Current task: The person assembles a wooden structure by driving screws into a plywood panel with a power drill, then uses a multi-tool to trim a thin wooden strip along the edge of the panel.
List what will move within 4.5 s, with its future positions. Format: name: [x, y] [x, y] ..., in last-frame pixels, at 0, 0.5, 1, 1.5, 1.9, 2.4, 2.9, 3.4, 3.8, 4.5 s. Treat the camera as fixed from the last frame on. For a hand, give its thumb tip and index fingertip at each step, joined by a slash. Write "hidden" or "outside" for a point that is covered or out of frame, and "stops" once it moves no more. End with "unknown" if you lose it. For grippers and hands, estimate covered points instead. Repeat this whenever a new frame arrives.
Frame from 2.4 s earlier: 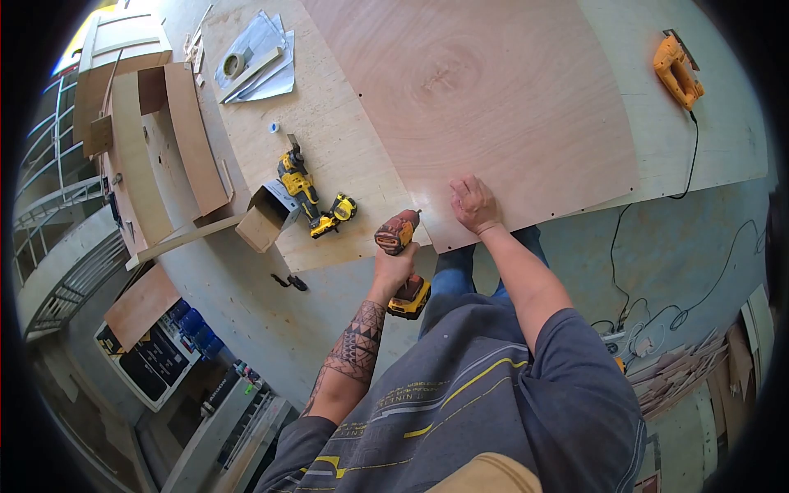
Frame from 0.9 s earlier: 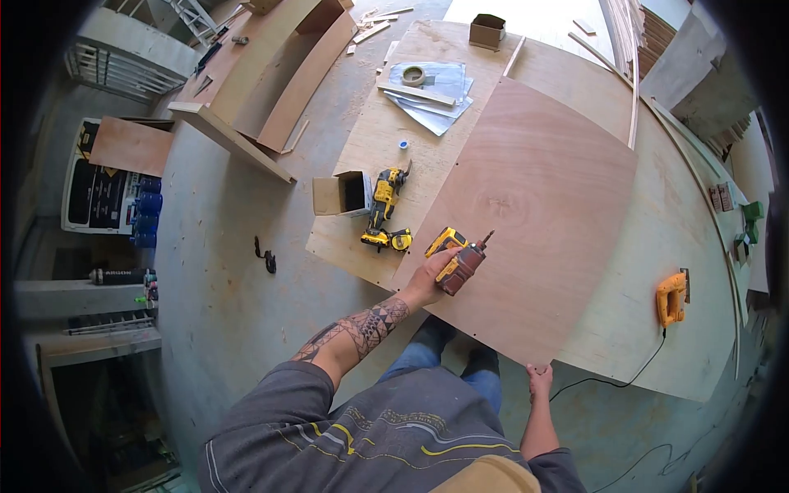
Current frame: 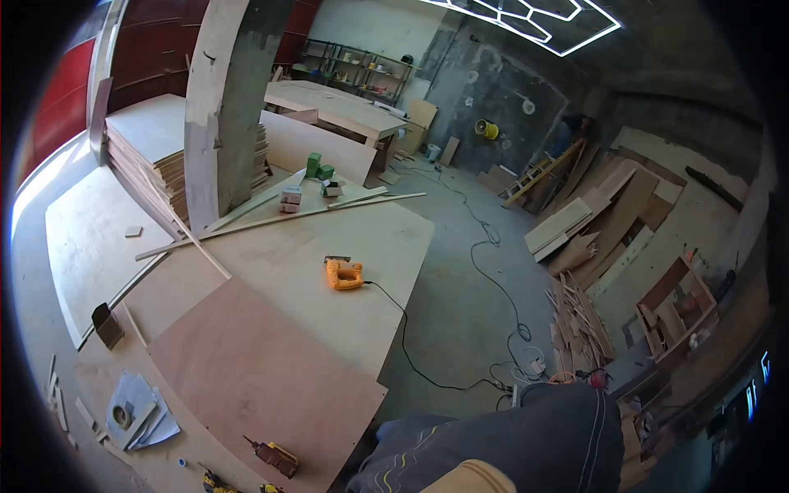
handful of small black screws: hidden hidden hidden hidden [384, 362] [365, 337] hidden hidden hidden hidden

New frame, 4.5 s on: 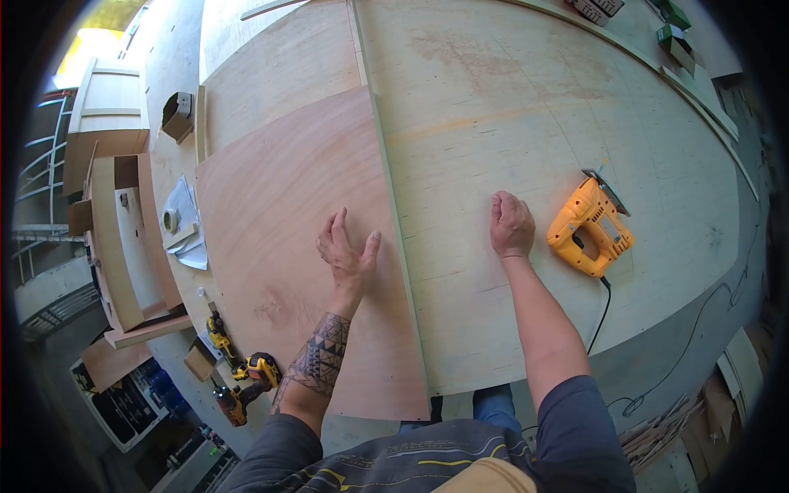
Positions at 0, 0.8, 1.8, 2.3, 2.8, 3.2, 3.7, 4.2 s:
yellow and red cordless drill: [244, 392] [244, 392] [244, 392] [246, 390] [301, 451] [395, 490] [403, 486] [405, 471]
handful of small black screws: hidden hidden hidden [479, 340] [427, 414] [433, 434] [430, 432] [422, 420]
left hand: [372, 226]/[339, 203] [377, 96]/[359, 90] [325, 383]/[303, 378] [265, 383]/[253, 371] [311, 425]/[303, 412] [408, 468]/[403, 452] [414, 464]/[406, 451] [413, 453]/[405, 445]
right hand: [495, 199]/[499, 196] [497, 198]/[501, 195] [496, 198]/[502, 197] [480, 327]/[481, 322] [428, 410]/[428, 407] [434, 424]/[428, 425] [430, 419]/[425, 422] [420, 405]/[415, 408]

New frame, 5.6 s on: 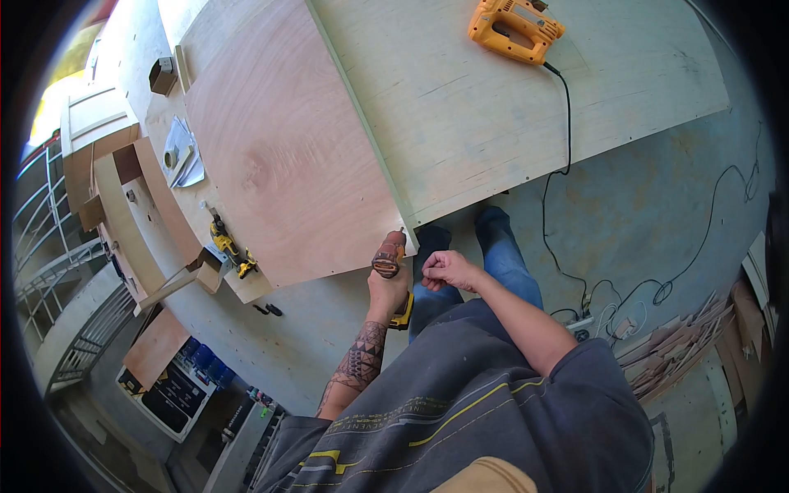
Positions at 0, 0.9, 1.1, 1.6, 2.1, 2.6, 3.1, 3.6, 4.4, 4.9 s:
yellow and red cordless drill: [392, 271] [348, 310] [332, 306] [310, 287] [245, 198] [224, 55] [244, 15] [237, 10] outside [253, 1]
handful of small black screws: hidden [409, 234] [386, 223] [368, 222] hidden hidden hidden hidden hidden hidden
left hand: [403, 266]/[395, 256] [378, 288]/[374, 275] [369, 282]/[365, 267] [350, 266]/[353, 254] [278, 185]/[283, 174] [249, 43]/[250, 45] [268, 4]/[267, 14] [265, 5]/[260, 14] outside/[263, 8] [278, 1]/[274, 11]
right hand: [425, 270]/[424, 271] [399, 227]/[400, 222] [383, 211]/[378, 210] [362, 204]/[358, 204] [334, 85]/[347, 80] [330, 58]/[339, 58] stops

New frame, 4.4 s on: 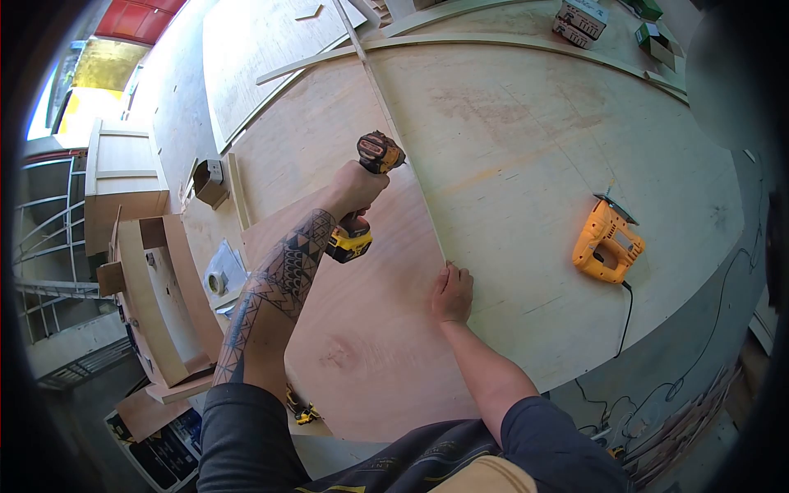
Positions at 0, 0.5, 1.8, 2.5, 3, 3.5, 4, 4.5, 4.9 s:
yellow and red cordless drill: [366, 192] [377, 194] [443, 491] outside [451, 489] [438, 399] [440, 388] [443, 381] [446, 374]
handful of small black screws: hidden hidden [494, 430] [498, 461] [479, 437] [449, 342] hidden hidden hidden
left hand: [384, 179]/[376, 190] [392, 182]/[385, 193] [456, 483]/[445, 472] [464, 490]/[457, 477] [465, 475]/[460, 465] [446, 374]/[440, 377] [450, 364]/[442, 366] [450, 357]/[443, 365] [453, 350]/[448, 359]
right hand: [444, 271]/[448, 264] [444, 271]/[448, 263] [489, 422]/[487, 416] [495, 452]/[489, 451] [483, 426]/[476, 431] [447, 326]/[445, 331] [452, 316]/[449, 321] [468, 372]/[484, 360] [469, 373]/[482, 368]

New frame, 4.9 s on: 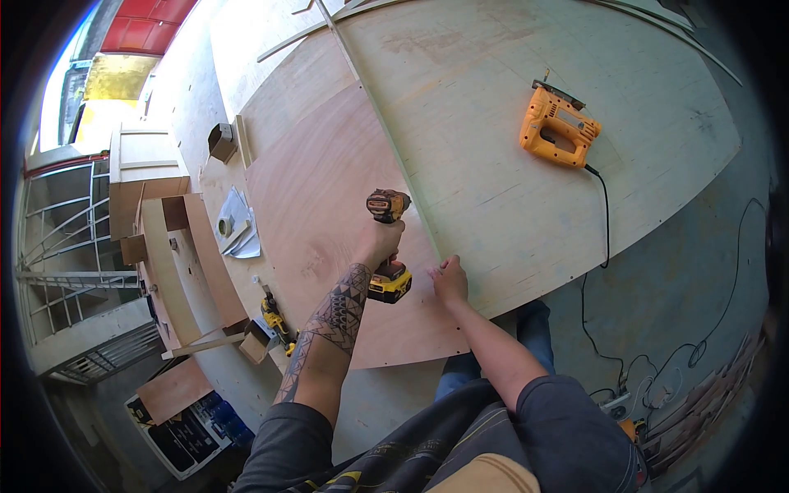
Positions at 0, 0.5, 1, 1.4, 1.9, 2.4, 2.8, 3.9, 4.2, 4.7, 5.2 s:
yellow and red cordless drill: [388, 240] [376, 312] [300, 398] [289, 375] stops
reddish plywood panel with wooden strips: [343, 234] [343, 234] [348, 242] [343, 243] [339, 231] [383, 210] [387, 320] [259, 290] [225, 311] [353, 412] [311, 318]
left hand: [401, 224]/[398, 237] [390, 301]/[386, 302] [293, 391]/[295, 392] [283, 368]/[292, 367] [309, 361]/[325, 361] [424, 363]/[433, 363] [219, 314]/[132, 304] unknown
right hand: [432, 269]/[447, 265] [466, 318]/[483, 324] [459, 331]/[475, 325] [455, 336]/[468, 327] [462, 348]/[470, 328] [543, 455]/[578, 422] outside unknown

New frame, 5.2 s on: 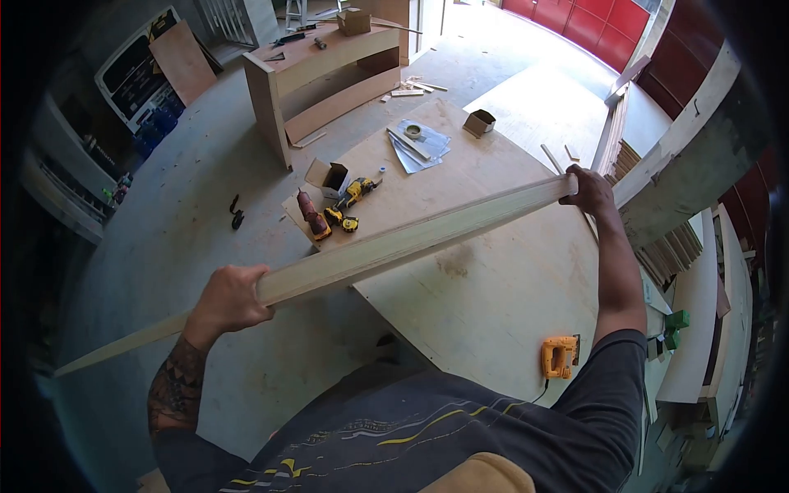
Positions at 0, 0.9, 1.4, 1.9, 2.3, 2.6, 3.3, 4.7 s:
yellow and red cordless drill: [313, 217] [313, 217] [313, 217] [313, 217] [313, 217] [313, 217] [328, 245] [325, 295]
reddish plywood panel with wooden strips: [419, 244] [428, 298] [431, 291] [430, 280] [429, 288] stops
left hand: [270, 307]/[268, 284] [393, 392]/[378, 372] [365, 368]/[359, 370] [349, 335]/[330, 338] [323, 258]/[316, 250] [322, 258]/[317, 252] [334, 242]/[331, 236] [327, 281]/[329, 285]
right hand: [563, 202]/[572, 178] [452, 352]/[454, 365] [450, 354]/[448, 368] [448, 322]/[452, 323] [455, 292]/[459, 293] [455, 294]/[459, 294] [460, 298]/[460, 293] [433, 279]/[441, 274]

